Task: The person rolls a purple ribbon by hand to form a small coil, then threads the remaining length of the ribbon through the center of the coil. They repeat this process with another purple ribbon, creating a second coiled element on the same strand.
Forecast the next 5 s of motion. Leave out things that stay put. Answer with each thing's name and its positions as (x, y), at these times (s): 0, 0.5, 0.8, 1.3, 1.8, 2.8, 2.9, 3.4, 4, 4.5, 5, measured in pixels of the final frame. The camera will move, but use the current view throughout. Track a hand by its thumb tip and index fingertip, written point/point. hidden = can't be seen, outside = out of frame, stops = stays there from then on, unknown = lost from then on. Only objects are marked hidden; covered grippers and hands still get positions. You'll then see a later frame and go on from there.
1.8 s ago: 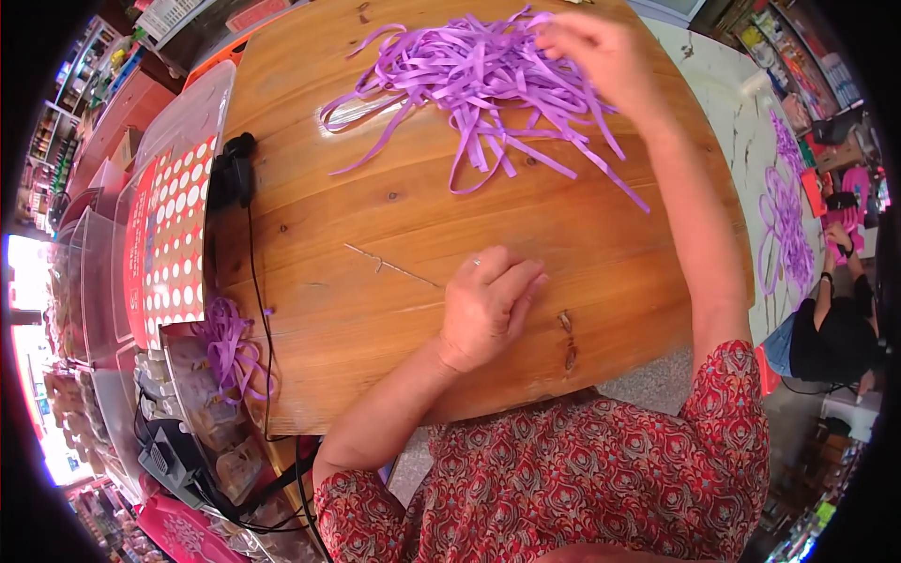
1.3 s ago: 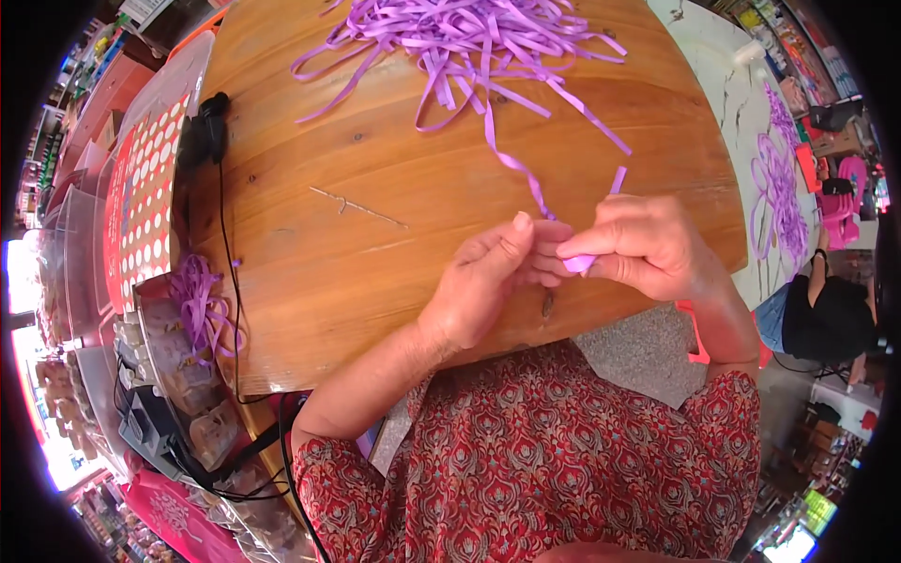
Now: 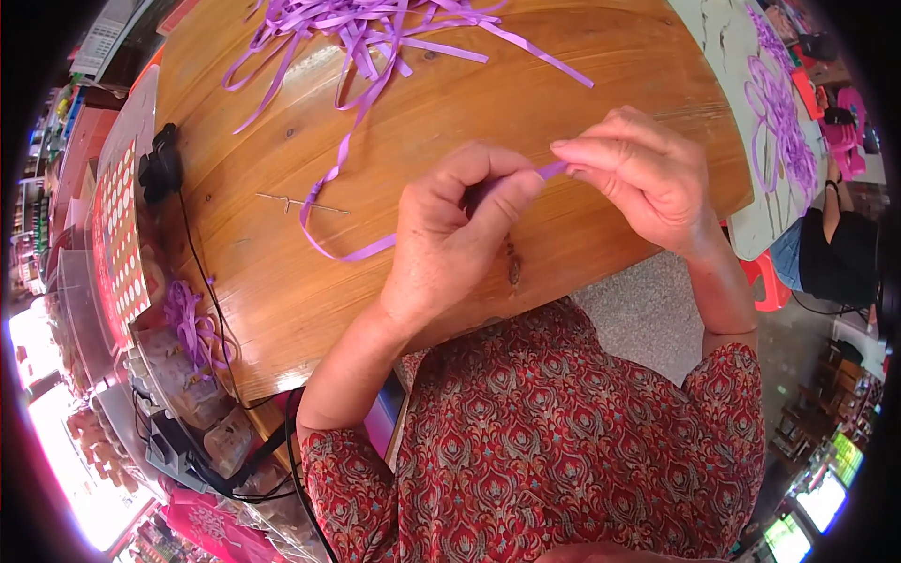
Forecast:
purple ribbon strand: (313, 194) (307, 196) (309, 194) (317, 190) (319, 190) (327, 185) (327, 185) (341, 180) stops
left hand: (529, 180)/(531, 174) (534, 184)/(538, 166) (527, 176)/(524, 158) (529, 185)/(522, 167) (510, 179)/(513, 175) (506, 169)/(501, 165) (507, 171)/(502, 165) (504, 187)/(501, 165) (502, 180)/(501, 161) (511, 184)/(505, 156) (504, 181)/(500, 170)
right hand: (580, 175)/(569, 145) (577, 223)/(574, 203) (564, 186)/(533, 170) (538, 180)/(524, 151) (536, 178)/(516, 151) (530, 168)/(532, 161) (531, 166)/(535, 163) (520, 168)/(520, 165) (532, 170)/(530, 154) (539, 167)/(539, 158) (539, 160)/(533, 146)

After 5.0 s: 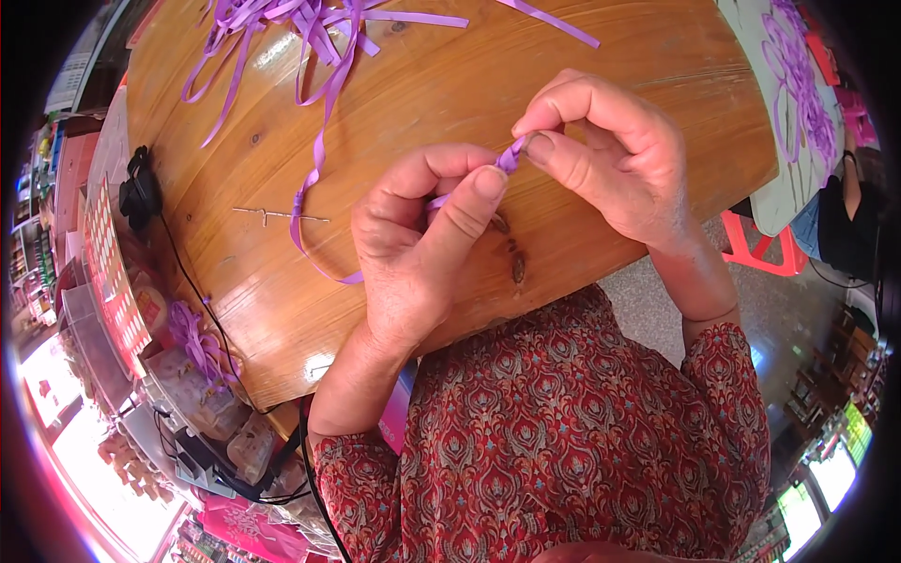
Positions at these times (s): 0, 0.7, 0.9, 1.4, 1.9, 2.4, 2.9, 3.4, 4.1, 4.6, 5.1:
purple ribbon strand: (298, 203) (297, 198) (296, 199) (293, 206) (333, 154) (350, 288) (309, 177) (303, 236) (421, 215) (304, 176) (307, 173)
left hand: (496, 179)/(491, 165) (503, 185)/(504, 181) (499, 183)/(499, 184) (471, 164)/(463, 136) (336, 173)/(324, 162) (342, 213)/(336, 201) (311, 191)/(295, 157) (471, 126)/(472, 118) (436, 149)/(431, 138) (462, 169)/(457, 149) (446, 160)/(437, 161)
right hand: (539, 147)/(531, 131) (562, 181)/(550, 151) (557, 163)/(557, 145) (608, 109)/(601, 89) (474, 126)/(409, 88) (441, 150)/(411, 133) (527, 77)/(504, 57) (544, 96)/(517, 70) (532, 133)/(511, 119) (500, 188)/(454, 130) (514, 142)/(483, 122)

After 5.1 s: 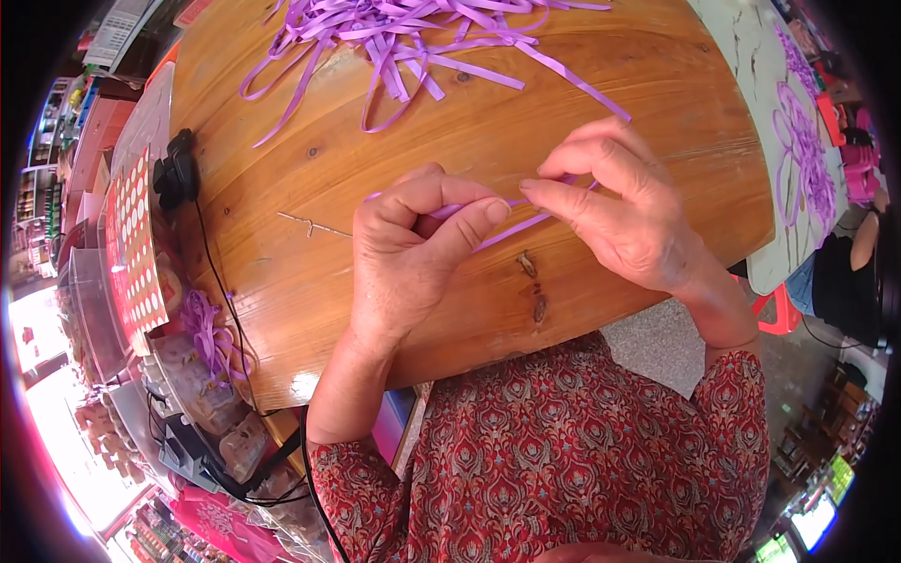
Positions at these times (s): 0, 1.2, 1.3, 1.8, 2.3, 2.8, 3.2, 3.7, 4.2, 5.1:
purple ribbon strand: (376, 197) (394, 195) (394, 195) (394, 191) (395, 191) (396, 191) (392, 193) (389, 192) (388, 200) (379, 206)
left hand: (499, 208)/(491, 207) (512, 203)/(508, 188) (513, 204)/(510, 190) (521, 203)/(517, 186) (501, 200)/(508, 190) (500, 191)/(505, 183) (506, 197)/(505, 188) (501, 192)/(494, 184) (498, 203)/(494, 188) (488, 201)/(486, 183)
right hand: (554, 200)/(536, 182) (547, 219)/(522, 204) (547, 216)/(521, 201) (536, 197)/(520, 165) (533, 205)/(512, 181) (546, 214)/(514, 180) (551, 190)/(527, 150) (522, 189)/(529, 179) (527, 175)/(518, 181) (523, 196)/(511, 175)

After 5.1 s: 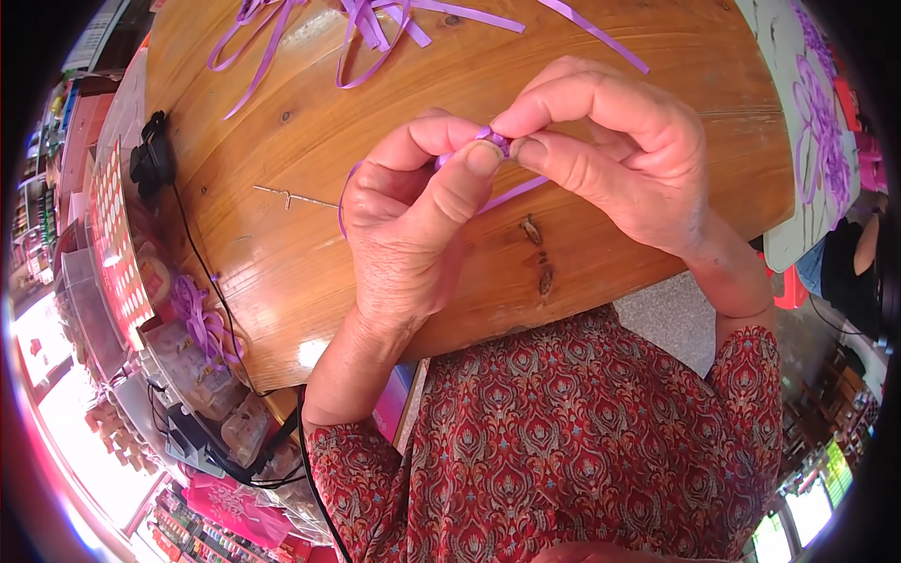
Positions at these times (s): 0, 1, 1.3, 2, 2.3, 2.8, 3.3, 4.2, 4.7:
purple ribbon strand: (351, 173) (378, 160) (378, 162) (367, 162) (364, 162) (373, 158) (453, 225) (458, 225) (385, 139)
left hand: (484, 160)/(482, 139) (483, 160)/(505, 150) (498, 157)/(511, 143) (504, 171)/(501, 137) (501, 167)/(496, 138) (497, 169)/(503, 145) (463, 150)/(458, 143) (462, 156)/(458, 154) (331, 86)/(298, 47)
right hand: (528, 154)/(512, 129) (546, 166)/(543, 154) (543, 166)/(547, 153) (554, 153)/(551, 140) (554, 144)/(550, 129) (529, 193)/(500, 128) (542, 143)/(541, 121) (536, 171)/(543, 147) (572, 78)/(559, 38)

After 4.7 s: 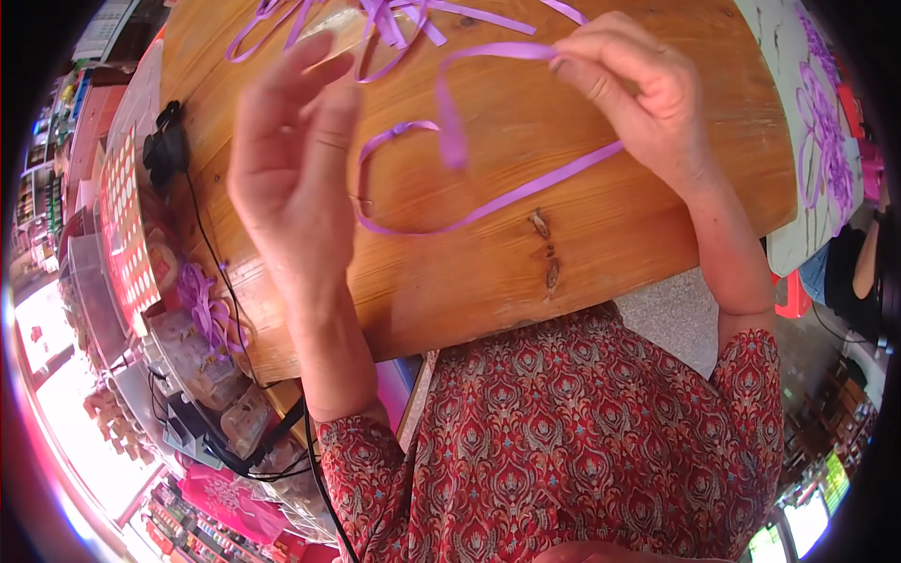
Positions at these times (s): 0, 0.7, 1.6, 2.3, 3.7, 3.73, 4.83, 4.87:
purple ribbon strand: (397, 129) (392, 120) (499, 172) (519, 267) (493, 97) (495, 90) (490, 197) (490, 196)
left hand: (347, 76)/(317, 38) (393, 134)/(386, 127) (511, 199)/(485, 125) (506, 196)/(502, 177) (139, 265)/(138, 248) (139, 259)/(137, 239) (431, 169)/(444, 131) (435, 170)/(449, 132)
right hand: (578, 75)/(565, 37) (485, 195)/(471, 161) (529, 182)/(475, 127) (546, 194)/(527, 174) (807, 144)/(807, 127) (807, 142)/(808, 125) (607, 125)/(578, 88) (593, 130)/(566, 91)

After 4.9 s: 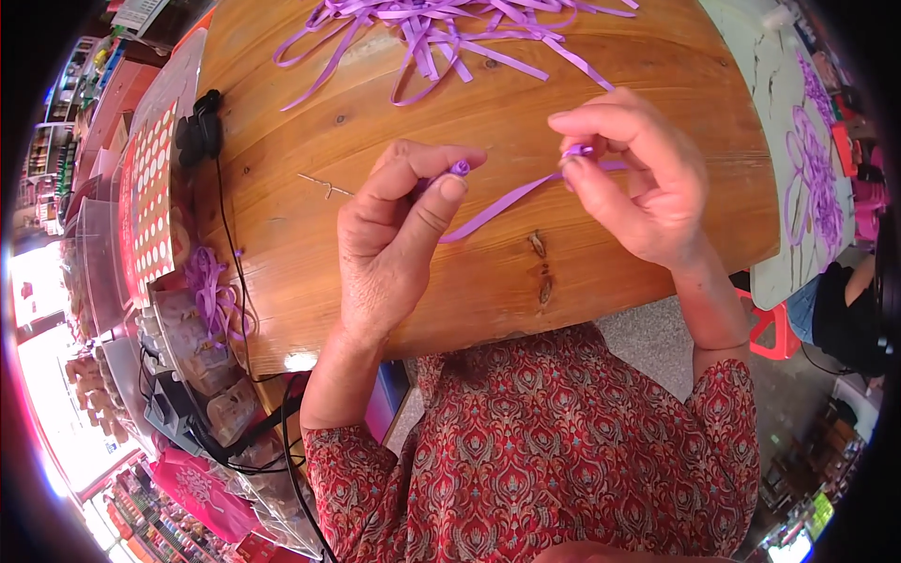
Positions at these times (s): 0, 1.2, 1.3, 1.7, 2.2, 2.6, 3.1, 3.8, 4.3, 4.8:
purple ribbon strand: (500, 205) (548, 225) (552, 233) (547, 230) (560, 246) (557, 249) (553, 240) (487, 201) (489, 204) (477, 236)
left hand: (459, 181)/(472, 153) (494, 187)/(505, 174) (503, 188)/(506, 167) (511, 193)/(505, 168) (529, 219)/(531, 182) (514, 213)/(519, 196) (508, 208)/(519, 187) (504, 215)/(508, 194) (496, 214)/(508, 187) (487, 197)/(501, 172)
right hand: (585, 160)/(565, 127) (526, 187)/(512, 155) (529, 183)/(511, 152) (531, 184)/(500, 146) (535, 205)/(515, 125) (527, 225)/(495, 163) (525, 224)/(490, 164) (522, 218)/(505, 176) (526, 220)/(494, 184) (546, 186)/(528, 160)

